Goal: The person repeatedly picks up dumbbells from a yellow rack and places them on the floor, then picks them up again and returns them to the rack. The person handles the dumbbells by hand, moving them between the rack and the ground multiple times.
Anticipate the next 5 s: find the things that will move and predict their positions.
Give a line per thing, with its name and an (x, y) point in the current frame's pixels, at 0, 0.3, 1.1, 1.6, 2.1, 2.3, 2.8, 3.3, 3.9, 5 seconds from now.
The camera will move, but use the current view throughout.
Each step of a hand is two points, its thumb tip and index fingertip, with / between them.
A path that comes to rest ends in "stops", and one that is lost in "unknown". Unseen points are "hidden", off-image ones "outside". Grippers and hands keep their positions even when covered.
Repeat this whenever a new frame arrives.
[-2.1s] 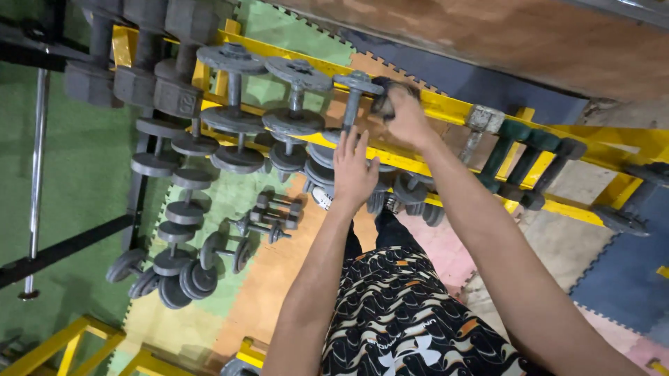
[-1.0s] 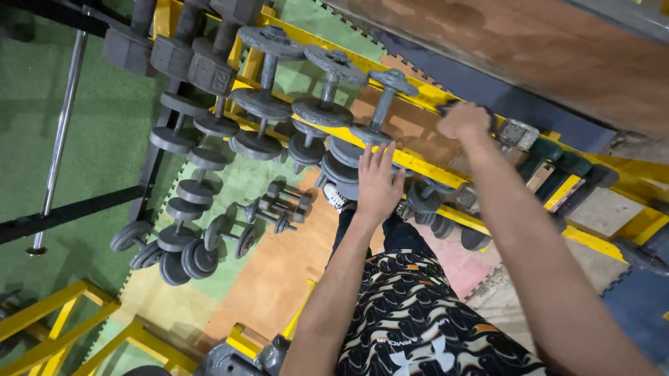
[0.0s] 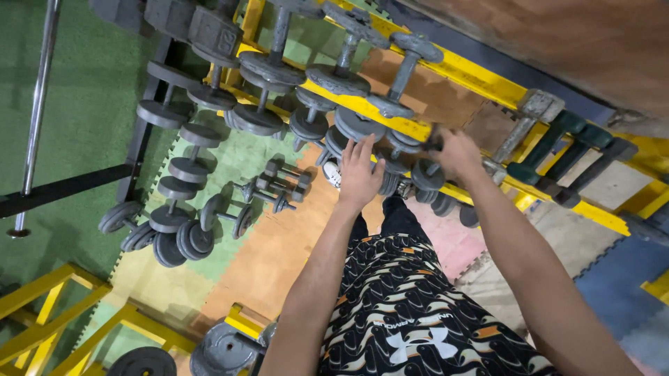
dark cleaning cloth: (437, 140) (396, 137) (419, 144) (393, 142) (484, 196) (506, 205) (473, 195) (536, 229) (536, 245) (593, 210)
small gray plate dumbbell: (652, 223) (652, 223) (652, 223) (652, 223) (652, 223) (652, 223) (652, 223) (652, 223) (652, 223) (597, 214)
left hand: (382, 162)/(371, 135) (376, 162)/(365, 135) (342, 164)/(330, 138) (356, 173)/(350, 148) (413, 187)/(411, 161) (448, 204)/(448, 177) (480, 225)/(485, 199) (461, 223)/(466, 198) (476, 236)/(480, 210) (544, 244)/(547, 218)
right hand: (429, 154)/(436, 129) (397, 160)/(387, 139) (419, 167)/(415, 136) (401, 165)/(383, 127) (487, 208)/(485, 193) (514, 219)/(510, 196) (475, 212)/(474, 208) (530, 247)/(552, 227) (524, 259)/(544, 233) (576, 211)/(587, 208)

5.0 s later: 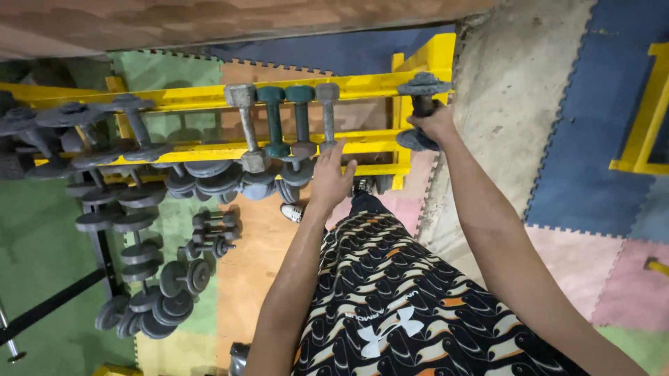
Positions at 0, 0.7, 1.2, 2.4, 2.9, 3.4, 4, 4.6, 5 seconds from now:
dark cleaning cloth: (423, 109) (354, 108) (220, 115) (220, 110) (356, 95) (346, 101) (450, 94) (453, 84) (340, 108)
small gray plate dumbbell: (422, 111) (356, 109) (219, 116) (202, 106) (190, 118) stops
small dark gray dumbbell: (328, 119) (328, 119) (328, 119) (328, 119) (328, 119) (342, 113) (448, 107) (444, 100) (448, 110)
left hand: (354, 163)/(341, 139) (302, 154)/(290, 134) (196, 154)/(195, 144) (219, 143)/(192, 132) (293, 151)/(274, 127) (338, 150)/(321, 124) (407, 137)/(394, 110) (408, 139)/(395, 114) (339, 144)/(320, 124)
right hand: (408, 118)/(421, 109) (352, 118)/(356, 103) (214, 123)/(220, 111) (212, 119)/(220, 109) (343, 104)/(365, 90) (335, 114)/(345, 113) (439, 106)/(449, 94) (437, 93)/(460, 88) (327, 118)/(339, 113)

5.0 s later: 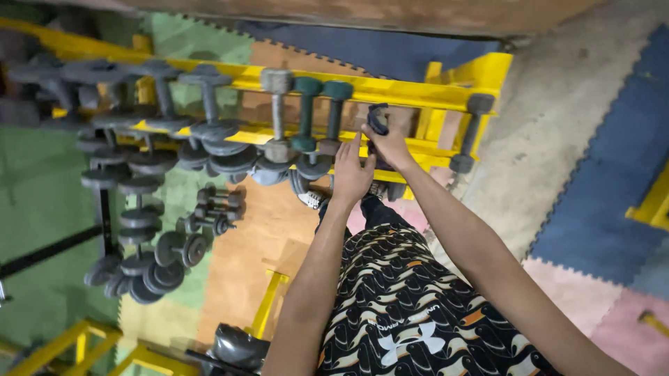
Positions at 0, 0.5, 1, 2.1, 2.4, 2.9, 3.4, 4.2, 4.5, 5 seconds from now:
dark cleaning cloth: (377, 119) (340, 117) (403, 122) (449, 122) (382, 127) (325, 112) (353, 120) (438, 124) (442, 125) (365, 125)
green dumbbell with one worn end: (333, 118) (338, 124) (400, 132) (463, 136) stops
green dumbbell: (305, 115) (305, 115) (305, 115) (305, 115) (305, 115) (316, 122) (347, 129) (436, 132) (437, 135) (431, 136)
left hand: (373, 157)/(357, 133) (324, 171)/(304, 151) (370, 162)/(354, 138) (415, 155)/(403, 132) (379, 154)/(363, 132) (317, 170)/(297, 153) (336, 169)/(319, 150) (429, 186)/(420, 163) (427, 184)/(418, 161) (351, 160)/(337, 141)
right hand: (364, 127)/(375, 123) (322, 123)/(324, 135) (389, 127)/(398, 126) (441, 131)/(465, 119) (375, 141)/(383, 132) (307, 120)/(317, 121) (340, 126)/(346, 125) (423, 133)/(437, 130) (428, 132)/(451, 128) (351, 135)/(365, 128)

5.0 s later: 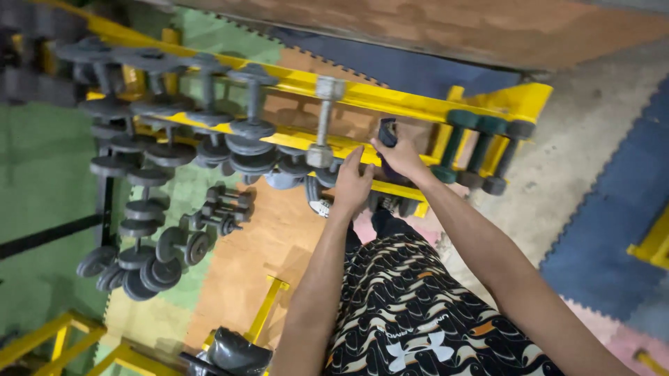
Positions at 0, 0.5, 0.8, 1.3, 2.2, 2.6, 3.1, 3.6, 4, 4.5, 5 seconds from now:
dark cleaning cloth: (388, 134) (338, 117) (334, 118) (368, 139) (411, 144) (418, 135) (370, 191) (315, 235) (267, 292) (251, 290) (243, 266)
silver hex dumbbell: (324, 121) (334, 122) (332, 122) (370, 131) (413, 146) (408, 144) (507, 180) stops
left hand: (372, 166)/(360, 146) (330, 172)/(314, 153) (324, 175)/(311, 156) (354, 183)/(341, 161) (405, 201)/(394, 172) (400, 202)/(385, 176) (360, 213)/(340, 194) (300, 262)/(287, 253) (255, 312)/(249, 303) (241, 325)/(238, 317) (244, 303)/(241, 298)
right hand: (373, 142)/(387, 137) (320, 123)/(329, 122) (323, 118)/(328, 118) (361, 131)/(365, 130) (401, 146)/(414, 143) (406, 145)/(419, 136) (362, 203)/(368, 188) (304, 244)/(314, 233) (259, 303)/(265, 285) (246, 299)/(254, 291) (236, 276)/(242, 266)

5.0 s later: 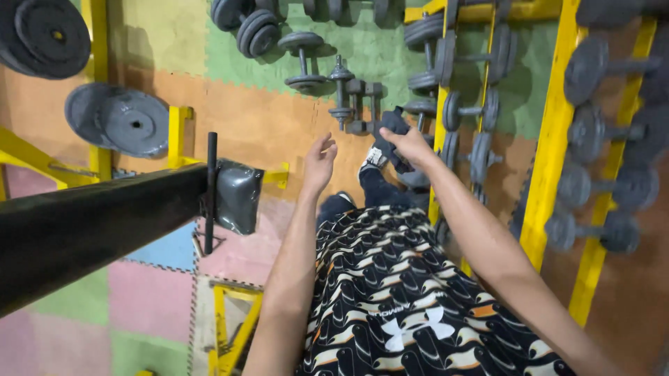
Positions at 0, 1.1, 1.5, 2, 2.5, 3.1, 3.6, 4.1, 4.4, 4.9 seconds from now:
dark cleaning cloth: (393, 129) (409, 68) (406, 88) (410, 96) (383, 86) (439, 150) (529, 220) (601, 230) (609, 217) (604, 203)
adjustable dumbbell with threaded bar: (341, 93) (371, 63) (369, 78) (366, 87) (355, 86) (435, 130) (521, 210) (570, 212) (580, 202) (564, 190)
left hand: (334, 146)/(329, 134) (378, 62)/(367, 68) (373, 68)/(366, 70) (366, 74)/(364, 76) (357, 69)/(356, 59) (464, 138)/(456, 128) (577, 249)/(582, 223) (562, 237)/(571, 203) (558, 235)/(561, 206) (558, 235)/(538, 200)
right hand: (382, 130)/(384, 124) (400, 65)/(413, 74) (404, 82)/(412, 90) (407, 93)/(411, 100) (371, 93)/(389, 80) (422, 144)/(443, 130) (522, 213)/(535, 202) (606, 226)/(609, 224) (618, 212)/(610, 211) (602, 200)/(593, 208)

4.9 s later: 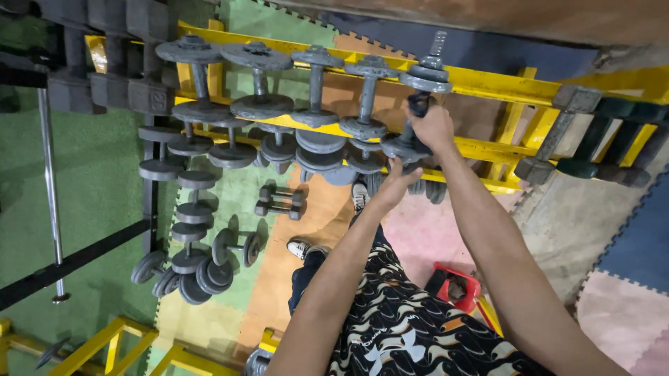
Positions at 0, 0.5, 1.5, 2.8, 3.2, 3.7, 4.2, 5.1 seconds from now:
dark cleaning cloth: (418, 106) (419, 107) (296, 212) (310, 204) (301, 215) (302, 232) (323, 251) (355, 250)
adjustable dumbbell with threaded bar: (417, 113) (418, 114) (474, 137) stops
dark gray hex dumbbell: (278, 209) (278, 209) (278, 209) (304, 204) (297, 214) (292, 233) (320, 256) (358, 255)
left hand: (420, 170)/(395, 158) (412, 173)/(386, 157) (289, 247)/(287, 241) (297, 224)/(293, 224) (295, 228)/(292, 229) (305, 242)/(306, 237) (324, 259)/(328, 238) (355, 257)/(363, 238)
right hand: (408, 111)/(424, 113) (404, 110)/(424, 102) (294, 225)/(298, 201) (306, 208)/(310, 199) (300, 217)/(299, 207) (301, 236)/(299, 230) (317, 255)/(313, 242) (345, 261)/(349, 237)

